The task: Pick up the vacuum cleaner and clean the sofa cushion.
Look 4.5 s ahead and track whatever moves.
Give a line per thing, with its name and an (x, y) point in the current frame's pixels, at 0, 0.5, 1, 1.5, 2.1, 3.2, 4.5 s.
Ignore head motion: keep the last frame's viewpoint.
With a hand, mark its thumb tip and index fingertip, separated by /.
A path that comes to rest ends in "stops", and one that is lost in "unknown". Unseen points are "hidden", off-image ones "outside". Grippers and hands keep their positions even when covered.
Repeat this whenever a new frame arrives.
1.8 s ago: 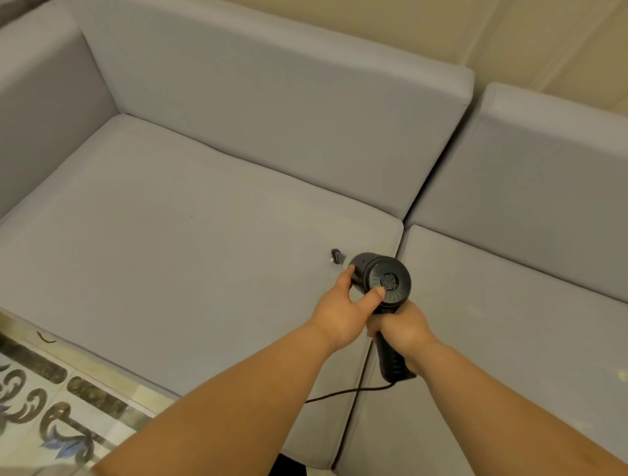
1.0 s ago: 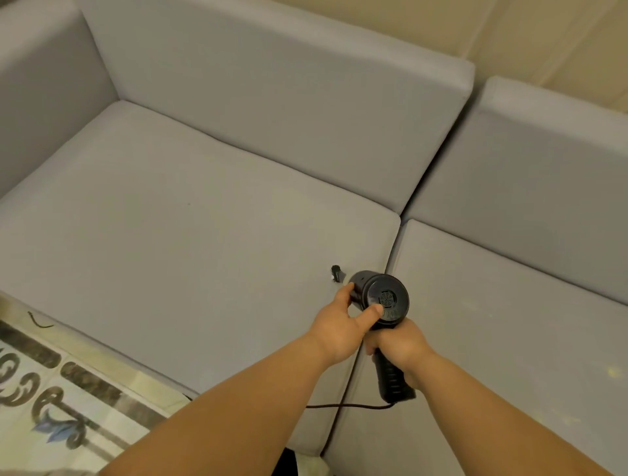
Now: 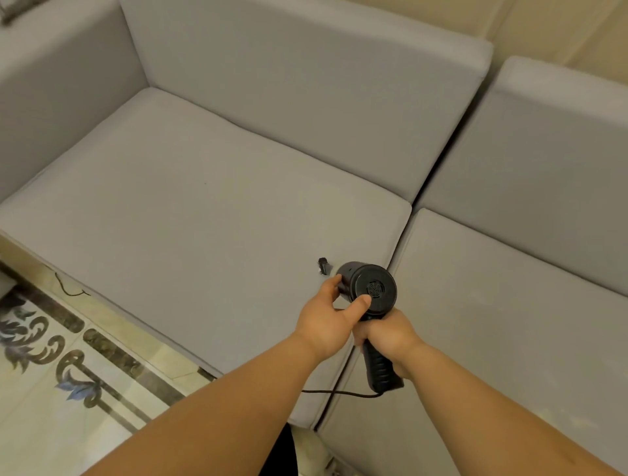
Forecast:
black handheld vacuum cleaner: (368, 291) (340, 287) (357, 276) (323, 228) (364, 231) (342, 242) (295, 165)
left hand: (367, 295)/(343, 272) (337, 292)/(313, 270) (353, 278)/(335, 257) (317, 230)/(304, 216) (356, 232)/(340, 215) (340, 236)/(318, 227) (286, 157)/(276, 154)
right hand: (355, 343)/(354, 328) (329, 339)/(330, 321) (338, 329)/(346, 306) (307, 262)/(322, 245) (343, 271)/(357, 247) (327, 292)/(335, 277) (278, 203)/(289, 190)

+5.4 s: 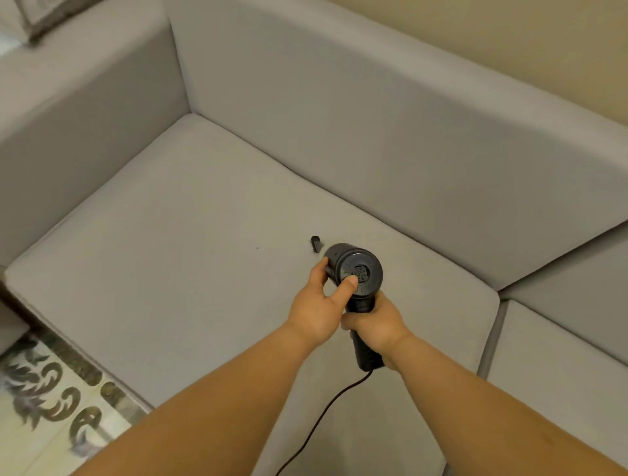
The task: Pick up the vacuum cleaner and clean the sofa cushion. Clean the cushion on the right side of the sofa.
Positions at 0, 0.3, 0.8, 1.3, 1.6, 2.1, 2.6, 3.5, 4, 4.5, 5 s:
black handheld vacuum cleaner: (355, 273) (337, 277) (313, 279) (358, 391) outside outside outside outside outside outside outside
left hand: (353, 274)/(329, 254) (336, 280)/(310, 260) (309, 282)/(284, 261) (361, 411)/(319, 367) outside outside outside unknown
right hand: (339, 324)/(348, 297) (327, 331)/(333, 304) (306, 333)/(309, 308) (353, 461)/(352, 424) outside outside outside outside outside outside outside

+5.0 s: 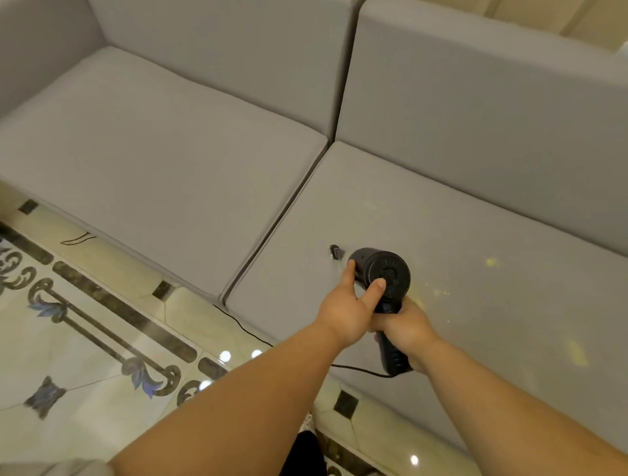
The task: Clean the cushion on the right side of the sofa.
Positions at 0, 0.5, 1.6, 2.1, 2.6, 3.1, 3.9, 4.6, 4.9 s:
black handheld vacuum cleaner: (381, 276) (383, 274) (389, 306) (383, 290) (390, 305) (360, 288) (442, 323) (409, 289) (371, 294)
left hand: (379, 278)/(350, 257) (380, 272)/(353, 256) (388, 309)/(357, 288) (383, 295)/(349, 272) (390, 306)/(359, 285) (359, 289)/(330, 270) (448, 325)/(407, 300) (410, 289)/(378, 270) (373, 295)/(343, 277)
right hand: (368, 328)/(372, 307) (371, 326)/(373, 310) (380, 359)/(381, 339) (374, 345)/(375, 323) (379, 359)/(381, 337) (352, 340)/(355, 316) (429, 383)/(429, 358) (398, 342)/(398, 321) (366, 349)/(365, 326)

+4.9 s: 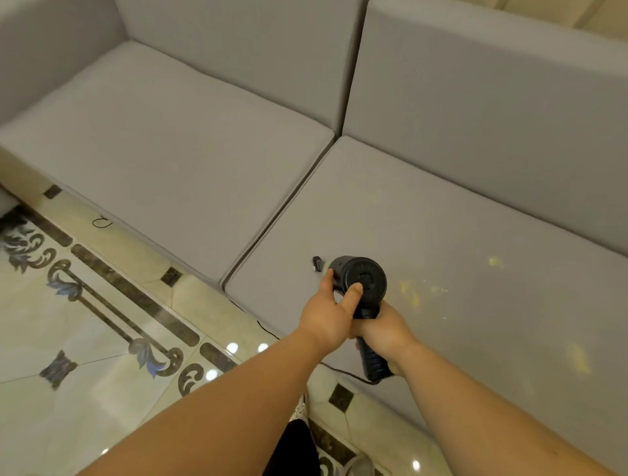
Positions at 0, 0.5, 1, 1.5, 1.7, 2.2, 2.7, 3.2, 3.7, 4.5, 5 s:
black handheld vacuum cleaner: (358, 283) (435, 340) (425, 312) (444, 354) (444, 352) (435, 312) (421, 313) (403, 297) (457, 315) (398, 181) (430, 196)
left hand: (358, 282)/(332, 265) (437, 345)/(402, 315) (430, 318)/(397, 292) (453, 362)/(412, 330) (451, 358)/(412, 328) (439, 315)/(406, 291) (425, 316)/(393, 293) (408, 301)/(376, 278) (464, 316)/(427, 292) (397, 175)/(377, 168) (430, 188)/(407, 183)
right hand: (349, 336)/(351, 314) (418, 396)/(418, 371) (409, 361)/(409, 341) (430, 413)/(429, 389) (432, 412)/(433, 386) (418, 363)/(418, 342) (405, 365)/(405, 343) (389, 349)/(391, 326) (439, 368)/(440, 346) (381, 218)/(384, 206) (410, 233)/(414, 223)

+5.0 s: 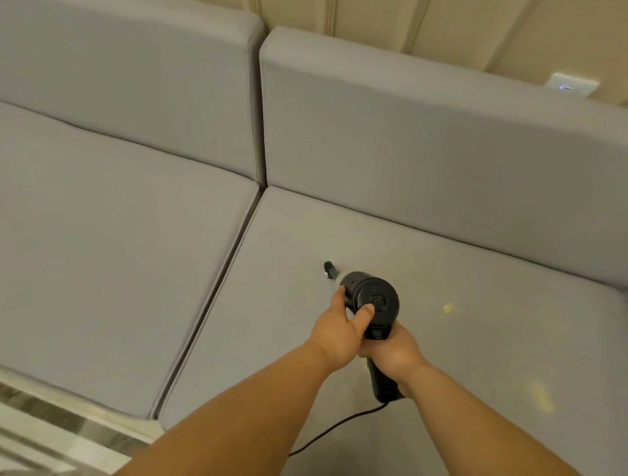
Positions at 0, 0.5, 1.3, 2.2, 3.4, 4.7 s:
black handheld vacuum cleaner: (372, 300) (410, 319) (403, 303) (346, 270) (371, 324) (431, 330)
left hand: (370, 303)/(344, 283) (413, 322)/(380, 298) (405, 306)/(375, 284) (344, 271)/(322, 251) (372, 332)/(342, 305) (433, 337)/(396, 309)
right hand: (358, 352)/(360, 330) (399, 372)/(398, 350) (389, 351)/(390, 329) (333, 313)/(338, 293) (361, 377)/(362, 354) (417, 383)/(415, 360)

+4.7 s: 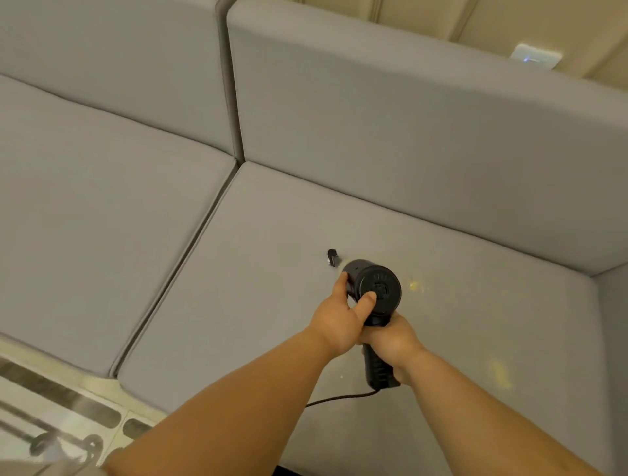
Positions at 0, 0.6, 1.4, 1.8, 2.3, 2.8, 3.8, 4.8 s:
black handheld vacuum cleaner: (374, 289) (404, 408) (394, 426) (417, 457) (389, 443) (409, 449) (401, 396) (416, 440)
left hand: (371, 291)/(344, 269) (413, 427)/(369, 383) (399, 447)/(355, 403) outside/(376, 434) (396, 469)/(350, 423) outside/(367, 429) (408, 418)/(361, 375) (429, 467)/(378, 419)
right hand: (357, 340)/(359, 320) outside/(395, 443) outside/(385, 457) outside outside/(384, 470) outside (396, 461)/(391, 426) outside

